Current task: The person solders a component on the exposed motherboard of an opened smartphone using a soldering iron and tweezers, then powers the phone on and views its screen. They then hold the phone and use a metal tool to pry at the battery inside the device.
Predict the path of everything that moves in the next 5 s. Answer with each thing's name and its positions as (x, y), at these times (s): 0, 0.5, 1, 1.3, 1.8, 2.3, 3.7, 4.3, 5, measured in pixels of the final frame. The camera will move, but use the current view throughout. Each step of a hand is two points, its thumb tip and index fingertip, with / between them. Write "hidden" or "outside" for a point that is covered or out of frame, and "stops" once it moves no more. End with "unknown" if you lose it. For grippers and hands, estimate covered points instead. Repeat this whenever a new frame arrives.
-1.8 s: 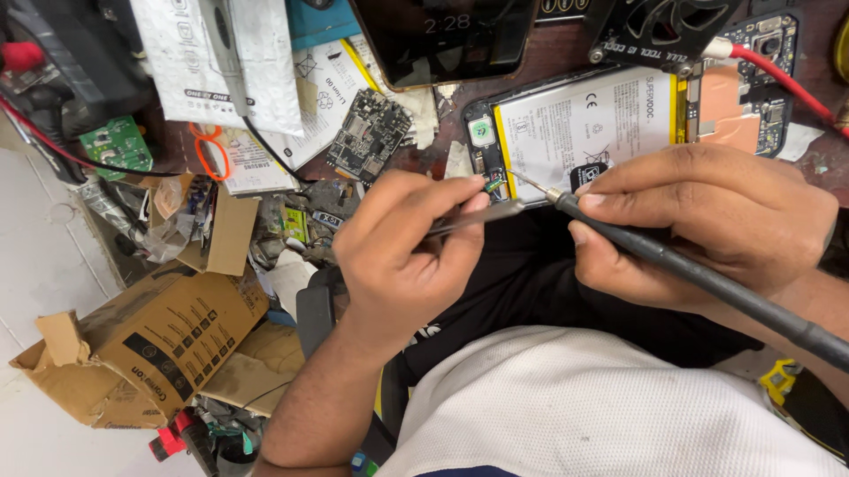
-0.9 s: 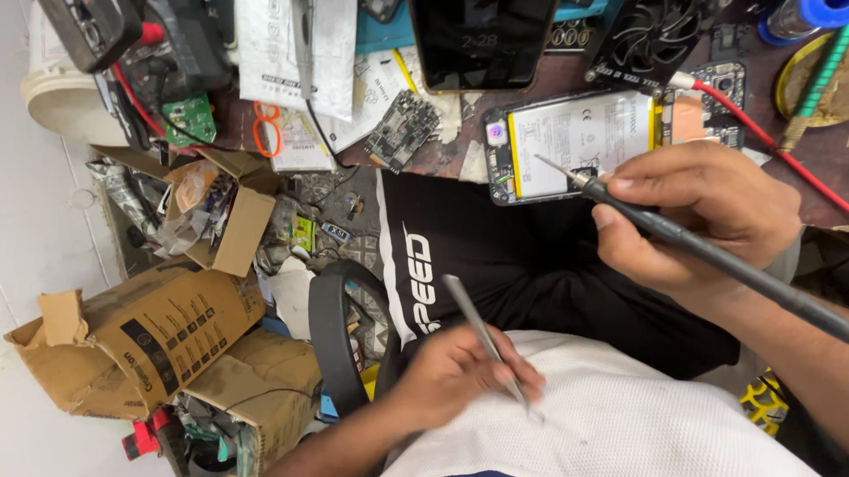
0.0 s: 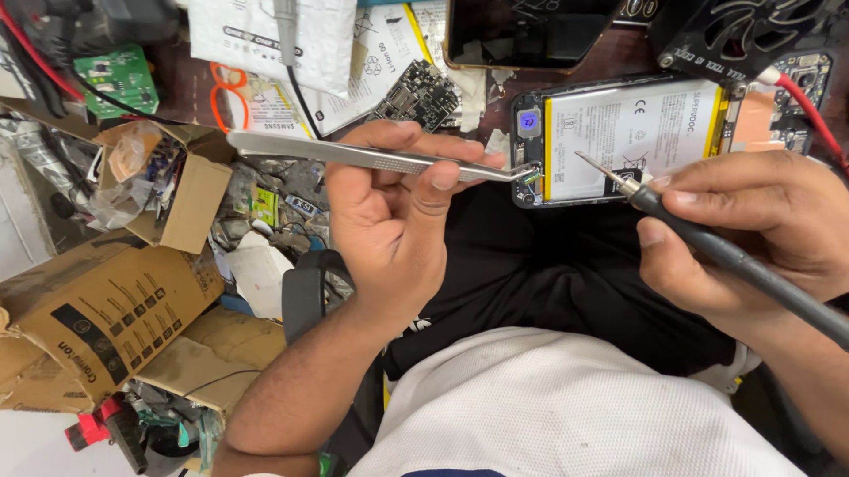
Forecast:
metal tweezers: (378, 159) (372, 154) (377, 152) (375, 155) (388, 167) (391, 177) (398, 199) stops
black-handled soldering iron: (719, 252) (718, 257) (718, 258) (715, 257) (709, 258) (710, 259) (694, 275) stops
left hand: (444, 175)/(413, 145) (441, 167)/(409, 142) (446, 162)/(413, 140) (449, 165)/(416, 146) (466, 172)/(428, 151) (467, 185)/(437, 163) (483, 200)/(454, 179) (484, 199)/(460, 183) (490, 198)/(471, 180)
right hand: (649, 226)/(684, 201) (638, 229)/(679, 207) (637, 232)/(675, 206) (634, 231)/(674, 202) (632, 223)/(665, 200) (629, 224)/(662, 201) (603, 231)/(639, 214) (596, 234)/(634, 218) (596, 236)/(633, 216)

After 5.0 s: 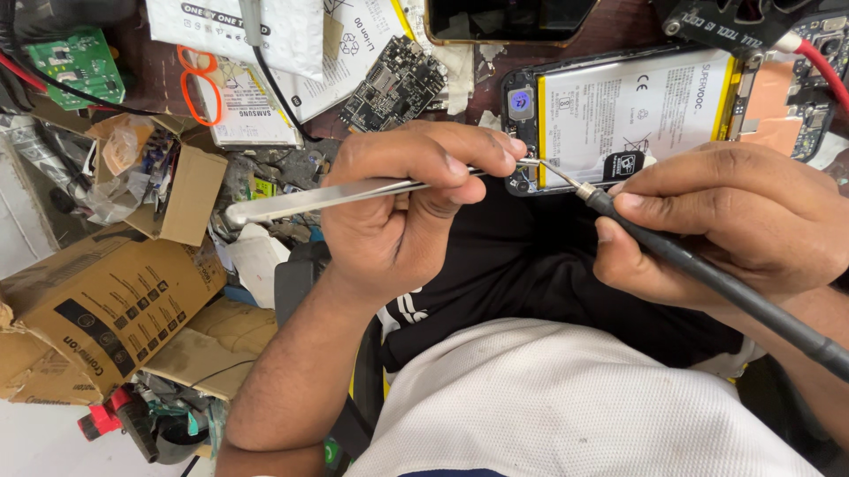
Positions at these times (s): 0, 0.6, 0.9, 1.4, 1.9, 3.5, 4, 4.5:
opened smartphone with exposed battery: (671, 106) (671, 106) (671, 106) (671, 106) (671, 106) (671, 106) (671, 106) (656, 124)
metal tweezers: (375, 188) (376, 186) (373, 174) (276, 176) (412, 154) hidden hidden hidden
black-handled soldering iron: (696, 268) (696, 265) (696, 266) (702, 265) (776, 280) hidden hidden hidden
left hand: (477, 185)/(455, 165) (476, 183)/(459, 147) (471, 182)/(449, 132) (381, 168)/(349, 129) (423, 196)/(435, 123) (685, 168)/(681, 68) (612, 131)/(670, 74) (578, 189)/(649, 59)
right hand: (594, 223)/(634, 201) (598, 219)/(640, 198) (599, 220)/(640, 198) (601, 215)/(645, 196) (695, 206)/(747, 202) unknown

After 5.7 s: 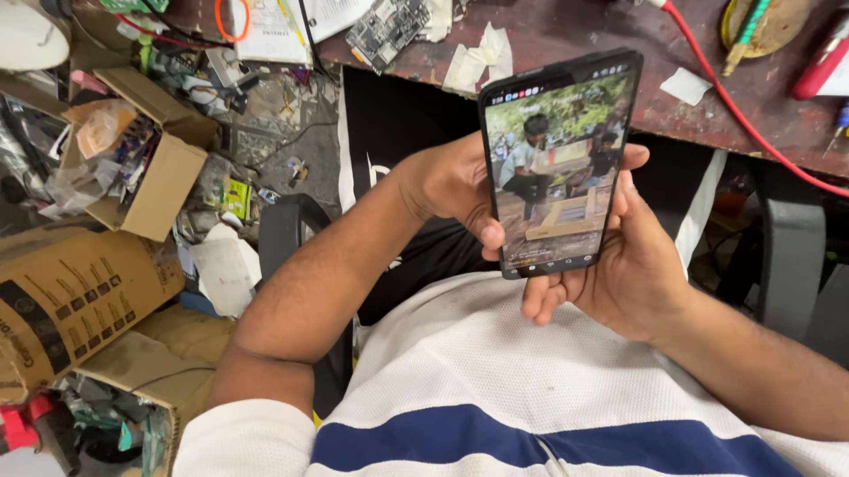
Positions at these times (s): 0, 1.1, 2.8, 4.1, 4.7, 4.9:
opened smartphone with exposed battery: (557, 166) (607, 129) (557, 144) (62, 172) hidden (137, 341)
left hand: (504, 252)/(604, 160) (567, 220)/(556, 89) (612, 217)/(518, 73) (321, 218)/(182, 26) (472, 356)/outside (450, 356)/(130, 88)
right hand: (634, 172)/(526, 198) (678, 160)/(559, 188) (639, 194)/(563, 165) outside outside/(839, 265) (728, 278)/(728, 225)

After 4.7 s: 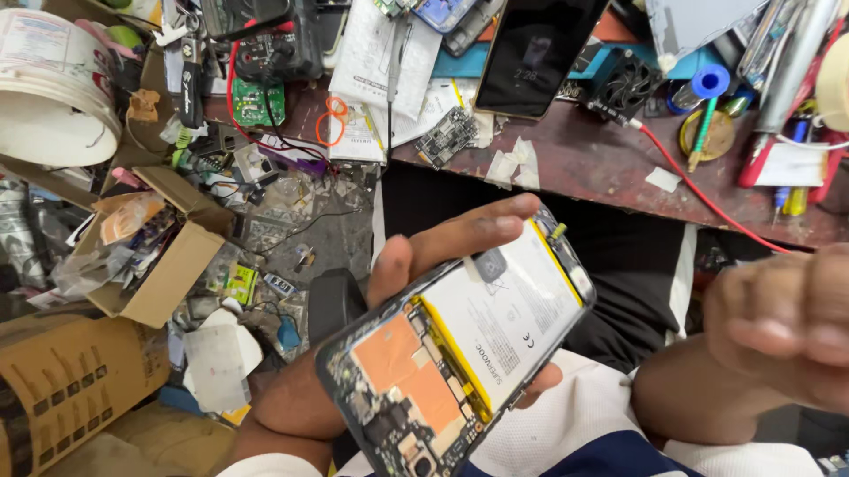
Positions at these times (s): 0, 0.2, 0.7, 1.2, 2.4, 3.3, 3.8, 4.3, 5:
opened smartphone with exposed battery: (458, 338) (453, 317) (418, 283) (429, 308) (429, 317) stops
metal tweezers: hidden (716, 286) (668, 283) (667, 290) (664, 287) (664, 280) stops
left hand: (562, 377)/(390, 224) (542, 380)/(389, 181) (509, 344)/(353, 140) (529, 397)/(352, 173) (542, 387)/(373, 186) (549, 396)/(376, 170) stops
right hand: outside/(807, 307) (734, 313)/(724, 275) (631, 279)/(678, 262) (628, 288)/(679, 266) (627, 291)/(676, 259) (619, 281)/(666, 258) (618, 283)/(663, 264) (615, 280)/(660, 266) (613, 280)/(663, 271)

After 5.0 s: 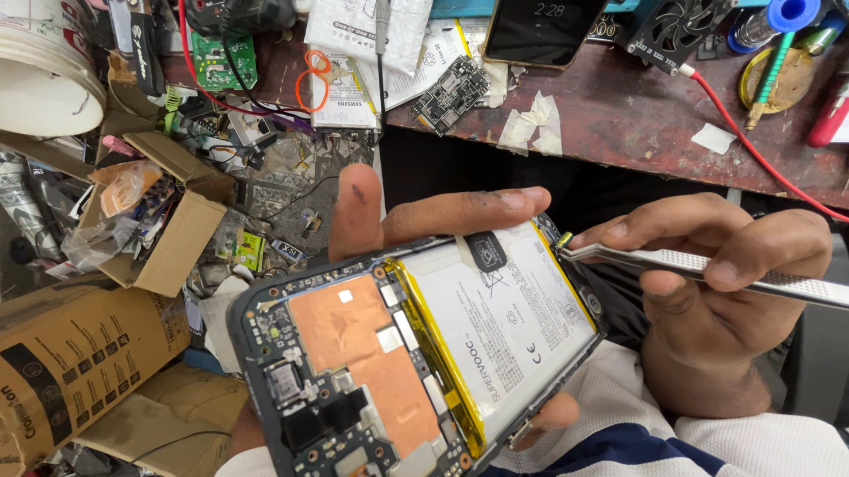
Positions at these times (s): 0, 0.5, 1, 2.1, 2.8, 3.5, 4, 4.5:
opened smartphone with exposed battery: (431, 347) (430, 350) (429, 349) (459, 222) (559, 102) (459, 73) hidden hidden
metal tweezers: (716, 270) (714, 270) (713, 270) (710, 190) (758, 161) outside (844, 365) outside
left hand: (569, 425)/(350, 163) (571, 430)/(353, 181) (570, 434)/(353, 170) (570, 270)/(380, 94) (680, 224)/(529, 8) (621, 203)/outside unknown
right hand: (653, 268)/(717, 257) (663, 277)/(723, 255) (661, 273)/(719, 260) (614, 191)/(654, 171) (667, 165)/(700, 154) outside (702, 318)/(808, 301) (697, 348)/(820, 337)

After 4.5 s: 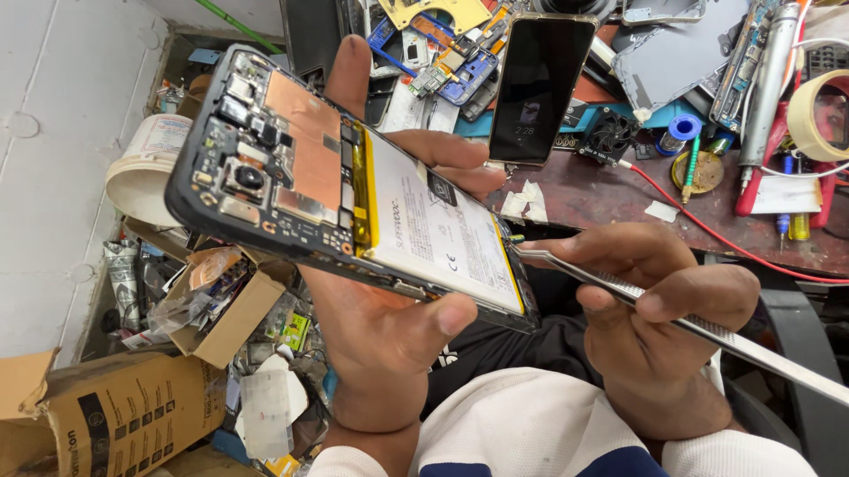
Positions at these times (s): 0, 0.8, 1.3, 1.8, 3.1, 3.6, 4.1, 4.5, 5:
opened smartphone with exposed battery: (378, 196) (389, 197) (392, 196) (394, 196) (400, 192) (377, 191) (380, 181) (381, 183) (393, 181)
metal tweezers: (683, 319) (682, 310) (684, 310) (681, 308) (677, 291) (687, 288) (708, 287) (704, 287) (614, 374)
left hand: (479, 294)/(343, 62) (497, 294)/(349, 74) (509, 295)/(351, 75) (513, 291)/(348, 73) (516, 277)/(350, 78) (467, 287)/(356, 88) (352, 257)/(429, 57) (356, 256)/(429, 54) (402, 270)/(425, 39)
right hand: (592, 291)/(657, 280) (585, 283)/(653, 270) (585, 284)/(648, 269) (583, 280)/(649, 263) (582, 265)/(649, 246) (632, 282)/(683, 270) (709, 310)/(740, 283) (703, 314)/(720, 273) (522, 363)/(573, 379)

